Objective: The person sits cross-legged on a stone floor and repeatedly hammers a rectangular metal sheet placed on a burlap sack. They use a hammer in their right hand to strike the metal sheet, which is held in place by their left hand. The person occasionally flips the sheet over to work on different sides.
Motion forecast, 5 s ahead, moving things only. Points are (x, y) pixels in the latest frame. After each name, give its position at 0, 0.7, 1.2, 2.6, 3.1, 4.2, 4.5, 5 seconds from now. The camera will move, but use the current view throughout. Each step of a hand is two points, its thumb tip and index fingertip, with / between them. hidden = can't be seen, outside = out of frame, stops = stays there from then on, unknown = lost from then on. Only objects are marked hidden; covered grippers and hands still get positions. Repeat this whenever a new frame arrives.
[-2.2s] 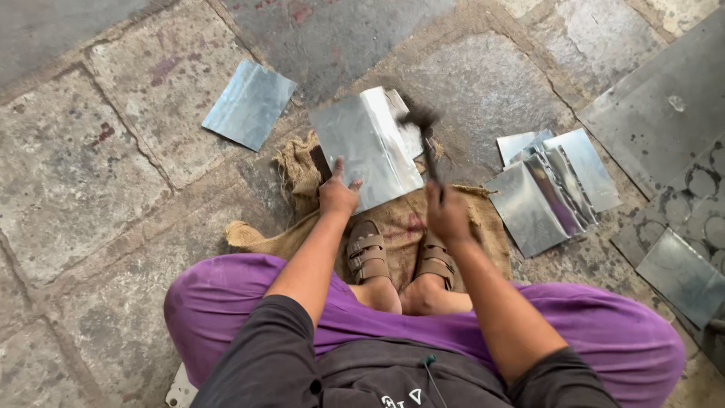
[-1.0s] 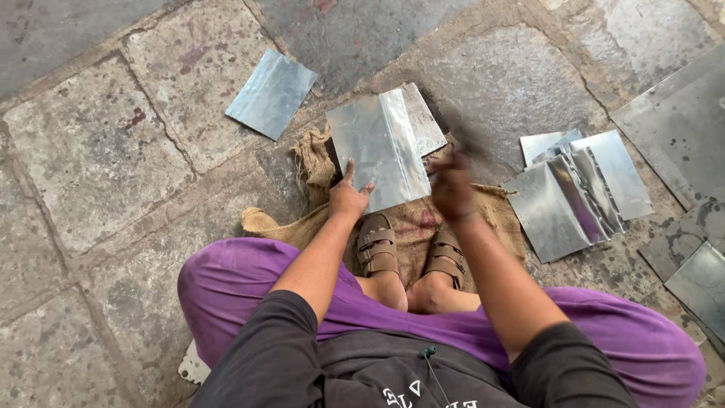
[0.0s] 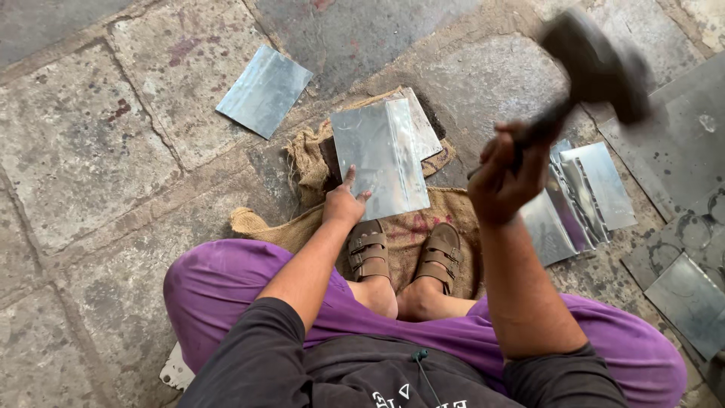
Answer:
ball-peen hammer: (572, 96) (492, 138) (539, 120) (411, 124) (431, 103) (473, 86) (431, 129) (416, 146)
rectangular metal sheet: (379, 160) (379, 163) (378, 166) (377, 169) (376, 165) (364, 149) (365, 147) (361, 137)
left hand: (371, 194)/(353, 164) (366, 200)/(350, 172) (363, 200)/(348, 173) (370, 219)/(349, 179) (374, 233)/(342, 179) (364, 211)/(333, 171) (363, 207)/(333, 169) (358, 204)/(325, 167)
right hand: (506, 147)/(528, 126) (462, 147)/(464, 140) (481, 148)/(518, 126) (423, 148)/(429, 124) (432, 138)/(441, 116) (456, 143)/(473, 124) (436, 165)/(438, 154) (427, 173)/(433, 155)

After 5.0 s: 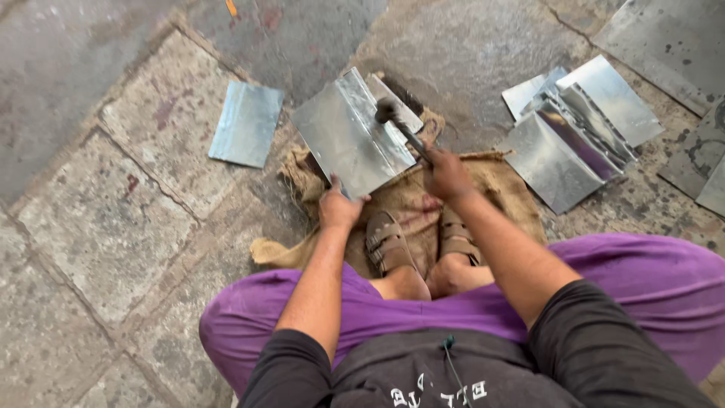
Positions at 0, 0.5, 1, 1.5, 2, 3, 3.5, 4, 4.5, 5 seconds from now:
ball-peen hammer: (400, 126) (429, 111) (470, 73) (432, 59) (413, 76) (411, 140) (422, 121) (419, 141) (454, 112) (477, 99)
rectangular metal sheet: (352, 134) (347, 134) (345, 131) (342, 133) (337, 127) (341, 126) (343, 124) (344, 125) (347, 124) (352, 128)
left hand: (370, 197)/(329, 173) (365, 197)/(325, 176) (362, 192)/(326, 173) (361, 195)/(325, 177) (357, 193)/(326, 175) (363, 188)/(336, 172) (364, 188)/(341, 173) (359, 179)/(323, 166) (361, 181)/(326, 166) (364, 181)/(330, 167)
right hand: (419, 148)/(420, 129) (435, 146)/(437, 128) (453, 133)/(474, 107) (444, 118)/(447, 97) (438, 129)/(444, 106) (441, 177)/(445, 149) (440, 164)/(444, 145) (439, 172)/(443, 160) (450, 150)/(453, 136) (460, 141)/(469, 128)

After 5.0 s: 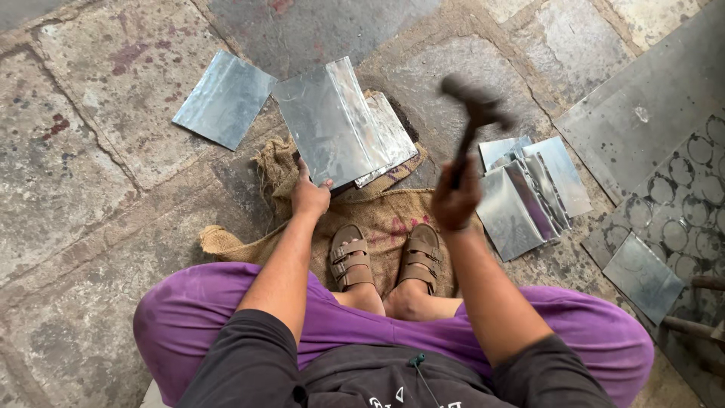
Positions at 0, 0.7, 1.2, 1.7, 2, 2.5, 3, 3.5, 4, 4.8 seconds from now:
ball-peen hammer: (470, 130) (405, 147) (413, 152) (418, 156) (432, 158) (447, 154) (426, 128) (426, 153) (460, 142) (401, 140)
rectangular metal sheet: (330, 124) (324, 122) (324, 117) (323, 112) (331, 94) (343, 155) (350, 157) (339, 141) stops
left hand: (330, 180)/(296, 157) (325, 179)/(291, 157) (319, 178)/(299, 172) (318, 163)/(307, 159) (292, 132)/(290, 131) (268, 149)/(251, 124) (346, 200)/(341, 202) (330, 182)/(310, 176) (332, 173)/(310, 170) (327, 172)/(311, 171)
right hand: (446, 164)/(456, 155) (423, 182)/(430, 162) (425, 191)/(428, 176) (422, 194)/(430, 182) (425, 191)/(424, 190) (436, 185)/(435, 185) (423, 176)/(427, 165) (418, 188)/(423, 171) (435, 179)/(441, 169) (414, 186)/(415, 177)

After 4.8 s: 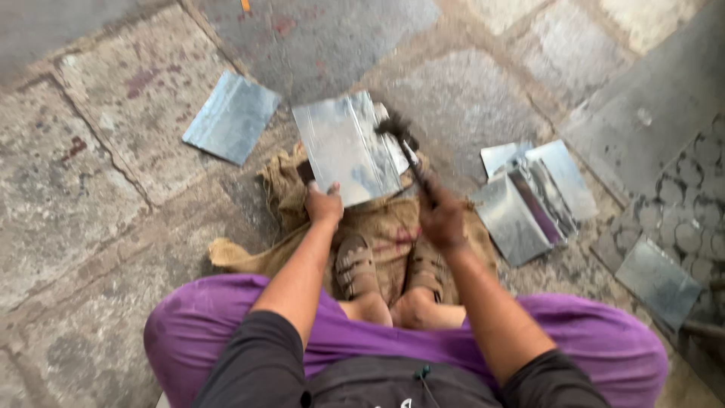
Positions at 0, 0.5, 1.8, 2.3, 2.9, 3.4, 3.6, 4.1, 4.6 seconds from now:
ball-peen hammer: (407, 147) (414, 155) (410, 169) (470, 104) (457, 94) (406, 78) (440, 128) (438, 100) (414, 104)
rectangular metal sheet: (347, 150) (340, 149) (337, 144) (343, 160) (346, 164) stops
left hand: (336, 183)/(321, 183) (328, 181)/(316, 180) (324, 177)/(313, 178) (332, 197)/(315, 192) (333, 200)/(315, 196) (336, 202)/(322, 199) (338, 199)/(326, 197) (331, 192)/(316, 191) (334, 197)/(322, 196)
right hand: (422, 191)/(423, 182) (423, 189)/(426, 176) (426, 200)/(428, 186) (449, 165)/(464, 147) (437, 162)/(449, 145) (422, 145)/(429, 128) (422, 160)/(425, 154) (429, 161)/(433, 151) (434, 161)/(445, 142)

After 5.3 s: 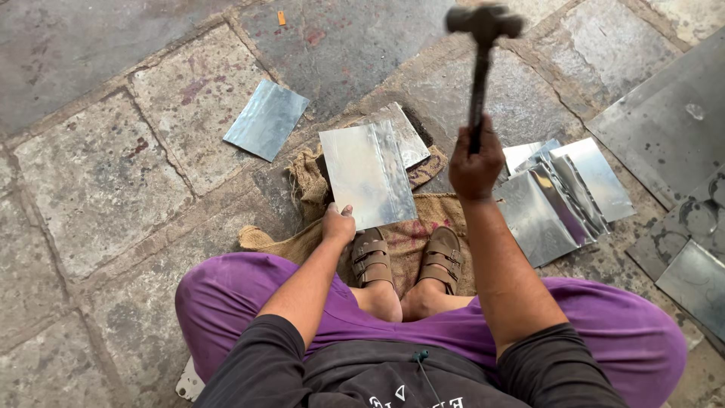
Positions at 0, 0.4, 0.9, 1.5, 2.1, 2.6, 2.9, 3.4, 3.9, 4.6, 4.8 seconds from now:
ball-peen hammer: (481, 62) (427, 132) (406, 139) (433, 147) (486, 125) (455, 136) (419, 107) (397, 125) (384, 137) (423, 100) (447, 124)
rectangular metal sheet: (367, 176) (359, 176) (359, 172) (355, 160) (366, 168) (373, 169) (375, 168) (371, 170) (367, 170) (357, 164) (355, 163)
left hand: (349, 205)/(339, 205) (343, 202)/(337, 204) (343, 203)/(339, 204) (331, 175)/(320, 176) (334, 204)/(361, 187) (343, 202)/(367, 188) (342, 205)/(367, 189) (345, 207)/(366, 189) (341, 208)/(360, 189) (328, 206)/(351, 185) (328, 204)/(351, 183)
right hand: (464, 130)/(473, 120) (438, 167)/(439, 169) (420, 176)/(423, 167) (435, 185)/(441, 179) (470, 164)/(470, 162) (449, 172)/(453, 162) (435, 164)/(438, 155) (414, 179)/(417, 169) (405, 177)/(408, 170) (437, 156)/(442, 142) (437, 164)/(445, 148)

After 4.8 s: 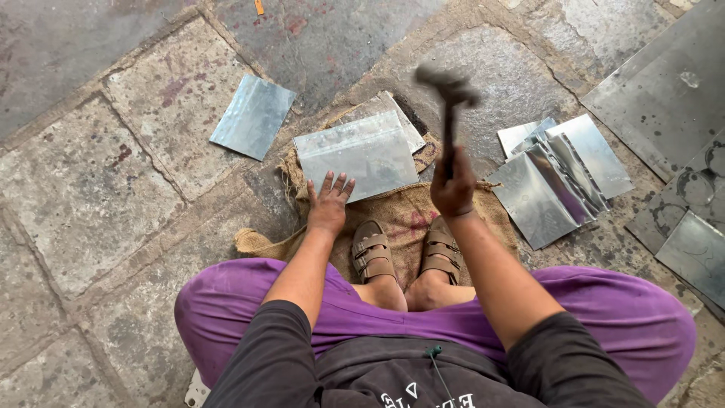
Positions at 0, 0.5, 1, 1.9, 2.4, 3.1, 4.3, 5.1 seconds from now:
ball-peen hammer: (450, 116) (439, 172) (424, 202) (434, 227) stops
rectangular metal sheet: (356, 158) (348, 151) (224, 73) (240, 108) stops
rectangular metal sheet: (539, 198) (539, 198) (539, 198) (539, 198) (549, 205) (542, 183) (399, 151) (418, 183)
left hand: (331, 203)/(353, 180) (319, 192)/(335, 171) (237, 138)/(239, 134) (313, 213)/(298, 203) (308, 225)/(297, 213) (314, 224)/(307, 209) (351, 175)/(413, 202) (376, 202)/(418, 201)
right hand: (441, 157)/(449, 140) (434, 200)/(438, 211) (424, 227)/(431, 231) (451, 204)/(460, 198) (530, 237)/(537, 253) (524, 218)/(522, 220) (456, 178)/(451, 168) (444, 178)/(437, 167)

